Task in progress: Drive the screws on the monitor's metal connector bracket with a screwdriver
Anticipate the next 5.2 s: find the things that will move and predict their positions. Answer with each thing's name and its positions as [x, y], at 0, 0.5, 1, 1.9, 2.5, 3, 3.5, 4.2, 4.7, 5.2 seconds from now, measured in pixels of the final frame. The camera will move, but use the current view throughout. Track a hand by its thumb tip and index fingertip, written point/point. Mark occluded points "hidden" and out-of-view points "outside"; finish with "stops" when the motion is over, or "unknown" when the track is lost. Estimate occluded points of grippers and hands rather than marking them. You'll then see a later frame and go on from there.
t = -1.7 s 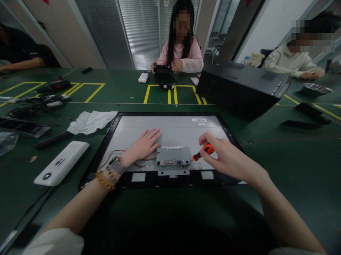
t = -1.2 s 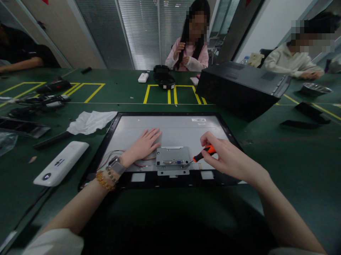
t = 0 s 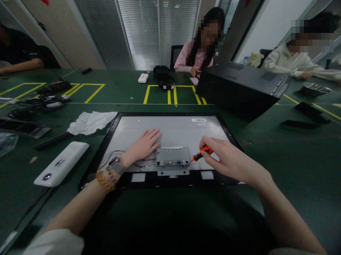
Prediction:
right hand: [201, 154]/[203, 155] [204, 155]/[203, 154] [199, 151]/[201, 151] [197, 153]/[198, 152] [202, 157]/[196, 151] [197, 152]/[198, 151] [199, 154]/[198, 151] [197, 155]/[199, 153] [200, 152]/[198, 148] [206, 158]/[200, 155]

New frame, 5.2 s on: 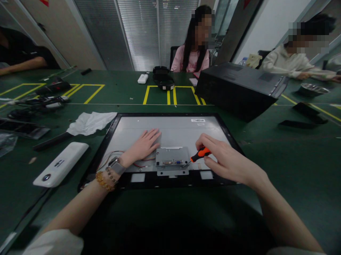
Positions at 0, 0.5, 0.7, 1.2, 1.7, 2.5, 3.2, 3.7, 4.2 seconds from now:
right hand: [205, 158]/[199, 155] [199, 152]/[199, 155] [204, 156]/[199, 155] [195, 156]/[196, 155] [196, 152]/[196, 152] [195, 154]/[198, 154] [194, 156]/[197, 154] [199, 156]/[195, 150] [194, 155]/[198, 155]

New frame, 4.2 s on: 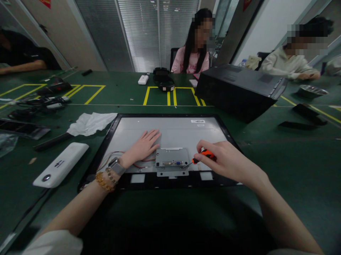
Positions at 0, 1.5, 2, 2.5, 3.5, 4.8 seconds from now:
right hand: [194, 156]/[198, 155] [196, 152]/[198, 152] [197, 155]/[197, 151] [200, 157]/[197, 152] [195, 157]/[198, 154] [204, 157]/[201, 153]

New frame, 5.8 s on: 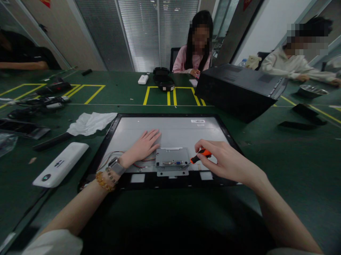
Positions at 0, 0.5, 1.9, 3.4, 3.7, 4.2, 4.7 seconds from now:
right hand: [198, 155]/[196, 155] [201, 157]/[196, 153] [196, 148]/[200, 147] [202, 156]/[199, 154] [195, 154]/[197, 151] [201, 156]/[197, 154] [198, 154]/[198, 155]

